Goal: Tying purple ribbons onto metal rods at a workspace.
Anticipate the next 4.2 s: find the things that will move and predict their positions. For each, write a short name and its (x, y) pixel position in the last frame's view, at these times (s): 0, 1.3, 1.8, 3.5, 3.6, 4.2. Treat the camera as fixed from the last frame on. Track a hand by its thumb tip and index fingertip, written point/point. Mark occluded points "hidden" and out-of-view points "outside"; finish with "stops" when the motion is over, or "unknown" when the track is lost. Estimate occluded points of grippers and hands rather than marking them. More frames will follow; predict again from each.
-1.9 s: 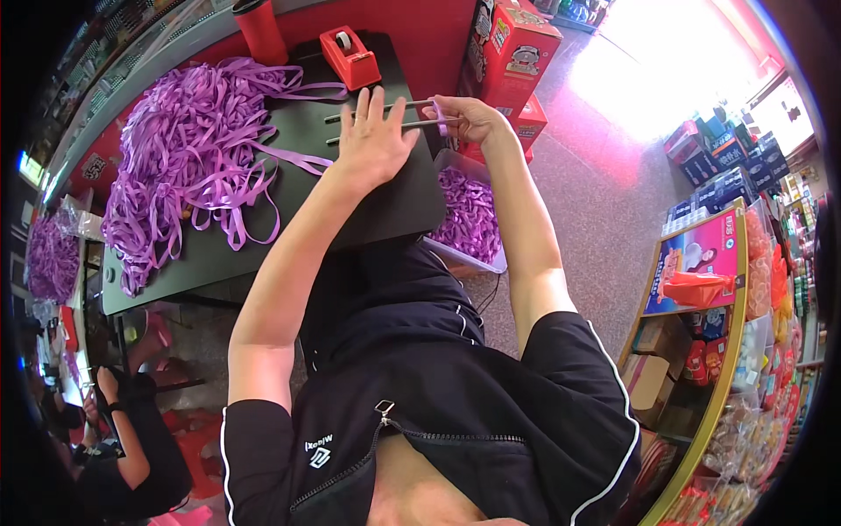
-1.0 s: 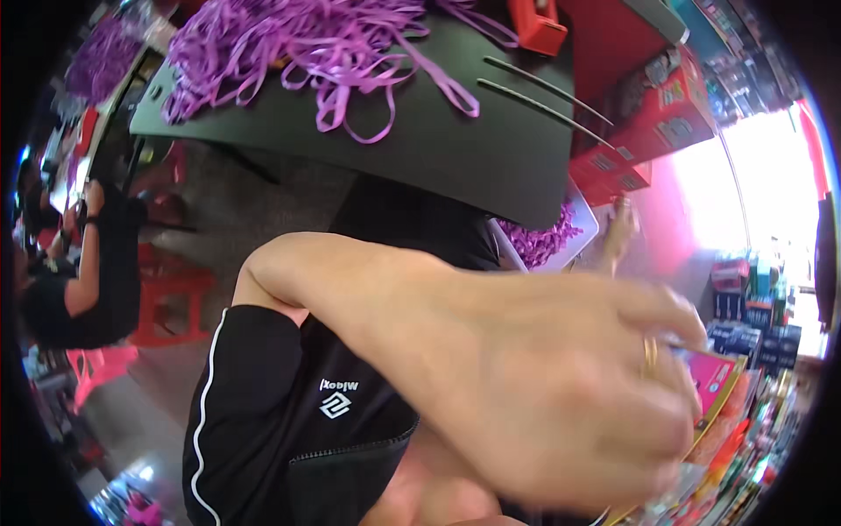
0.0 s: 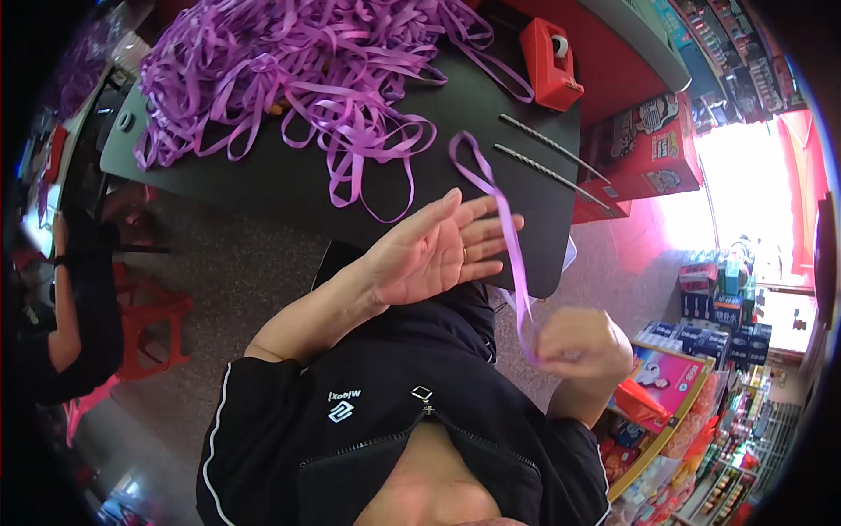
purple ribbon: (507, 237) (574, 316) (613, 224) (561, 172) (560, 172) (543, 181)
left hand: (453, 189)/(508, 206) (584, 318)/(608, 286) (629, 189)/(631, 189) unknown
right hand: (541, 365)/(547, 352) (599, 309)/(591, 303) (629, 217)/(619, 208) (563, 174)/(555, 169) (564, 174)/(555, 169) (519, 208)/(521, 203)

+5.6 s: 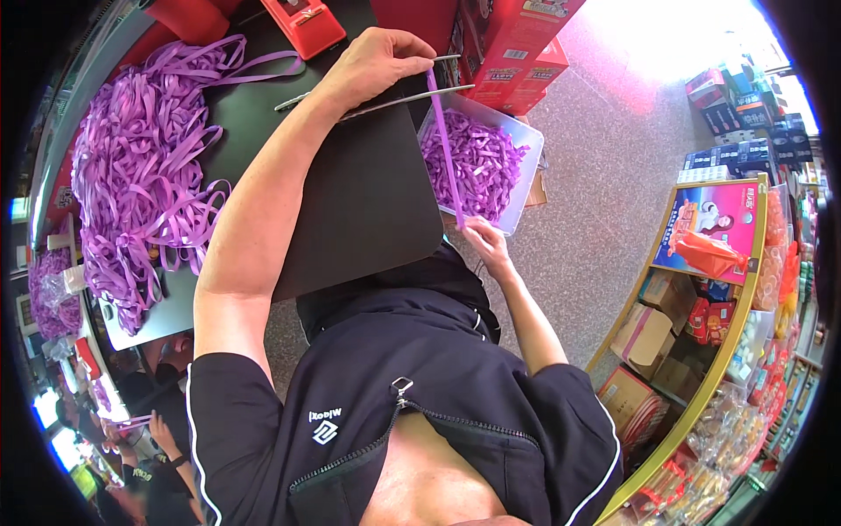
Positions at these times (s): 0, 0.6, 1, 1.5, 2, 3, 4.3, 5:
purple ribbon: (445, 147) (471, 187) (494, 47) (431, 28) (445, 89) (445, 94) (439, 85) (440, 94)
left hand: (429, 62)/(428, 57) (434, 60)/(431, 55) (438, 61)/(435, 57) (421, 66)/(427, 55) (421, 71)/(428, 61) (422, 65)/(430, 57) (421, 66)/(433, 55) (443, 51)/(452, 70)
right hand: (465, 232)/(460, 229) (508, 336)/(499, 313) outside outside (424, 54)/(420, 56) (538, 144)/(508, 131) (457, 115)/(446, 114) (468, 91)/(447, 102)

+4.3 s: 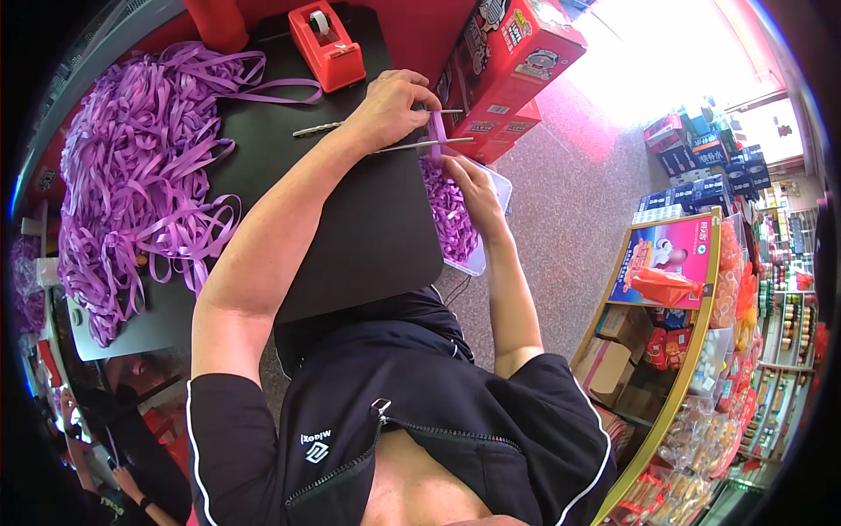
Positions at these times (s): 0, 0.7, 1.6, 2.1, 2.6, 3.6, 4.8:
piece of clear tape: hidden hidden (341, 35) (355, 45) (358, 47) (458, 75) (474, 149)
left hand: (424, 115)/(435, 106) (455, 107)/(453, 122) (428, 105)/(465, 99) (428, 104)/(467, 99) (428, 103)/(466, 100) (430, 111)/(445, 106) (460, 145)/(462, 138)
right hand: (449, 162)/(437, 160) (465, 142)/(444, 150) (343, 28)/(350, 42) (366, 41)/(372, 52) (365, 52)/(368, 65) (477, 79)/(454, 89) (489, 154)/(473, 138)

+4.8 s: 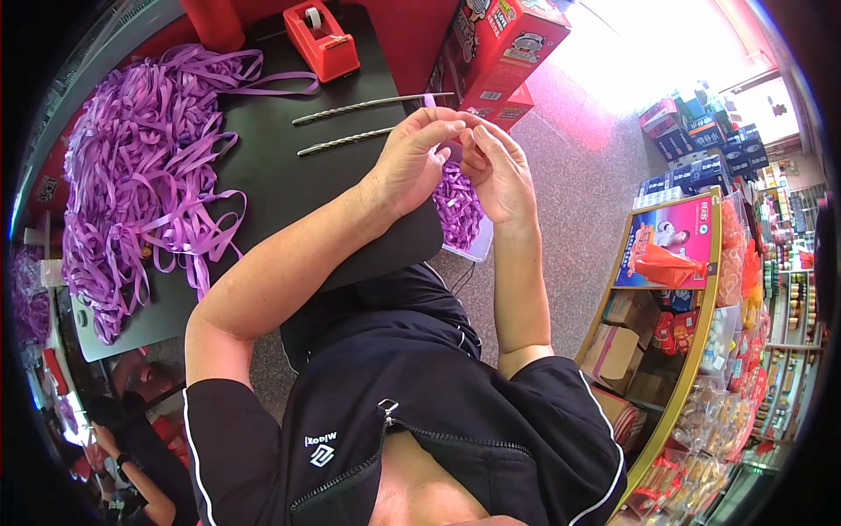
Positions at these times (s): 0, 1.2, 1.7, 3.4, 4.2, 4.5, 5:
left hand: (453, 122)/(455, 116) (455, 125)/(453, 127) (455, 127)/(453, 129) (416, 99)/(441, 96) (411, 100)/(427, 95) stops
right hand: (482, 130)/(466, 116) (465, 118)/(451, 112) (467, 126)/(460, 124) (431, 111)/(439, 111) (438, 116)/(421, 117) (433, 115)/(409, 117) (427, 114)/(407, 115)

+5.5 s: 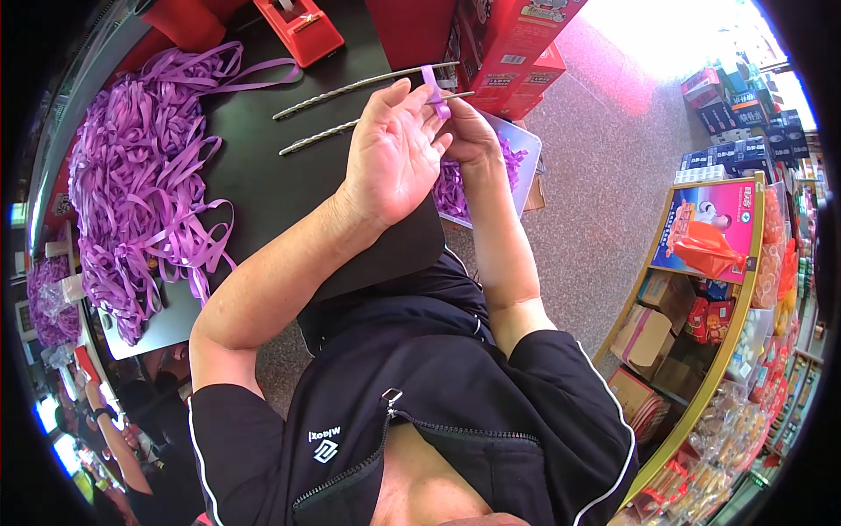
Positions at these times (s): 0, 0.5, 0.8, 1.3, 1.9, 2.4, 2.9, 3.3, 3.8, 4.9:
left hand: (397, 79)/(444, 86) (404, 75)/(448, 86) (405, 76)/(458, 86) (399, 75)/(451, 88) (390, 81)/(435, 81) (385, 86)/(424, 89) (391, 78)/(438, 73) (398, 76)/(437, 80) (392, 80)/(430, 84) (421, 101)/(382, 48)
right hand: (441, 97)/(427, 91) (458, 72)/(437, 82) (464, 62)/(445, 83) (458, 78)/(450, 80) (425, 91)/(408, 89) (462, 63)/(458, 58) (429, 85)/(441, 79) (445, 83)/(440, 91) (429, 91)/(459, 98) (430, 68)/(423, 71)

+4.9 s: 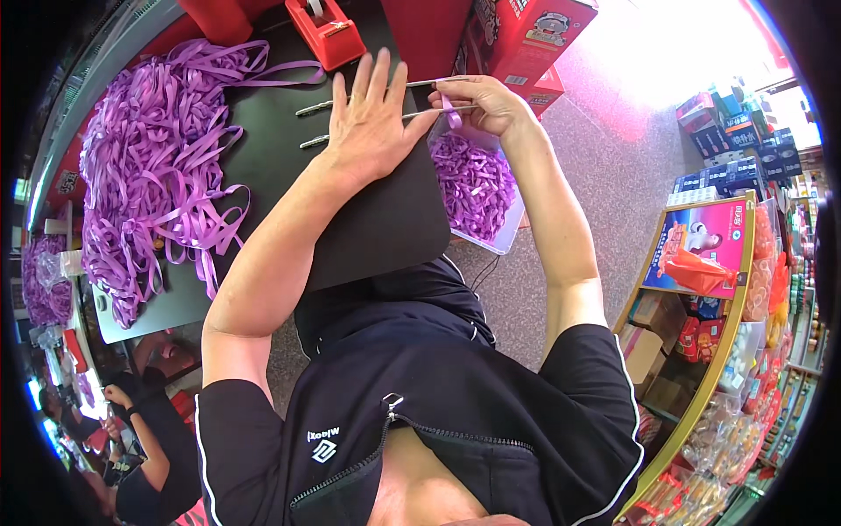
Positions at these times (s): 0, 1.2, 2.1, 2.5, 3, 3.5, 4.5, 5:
purple ribbon: (449, 109) (450, 105) (481, 107) hidden hidden hidden hidden hidden
purple ribbon: hidden hidden hidden hidden hidden (200, 217) (419, 146) (585, 193)
left hand: (435, 111)/(404, 60) (435, 123)/(410, 69) (443, 123)/(413, 68) (464, 124)/(448, 64) (485, 325)/(484, 321) (465, 330)/(471, 321) (352, 325)/(361, 306) (525, 197)/(533, 154)
right hand: (444, 83)/(436, 86) (446, 107)/(447, 121) (477, 80)/(467, 77) (504, 119)/(506, 120) (337, 165)/(302, 149) (231, 228)/(215, 235) (662, 51)/(637, 44) (615, 156)/(601, 139)

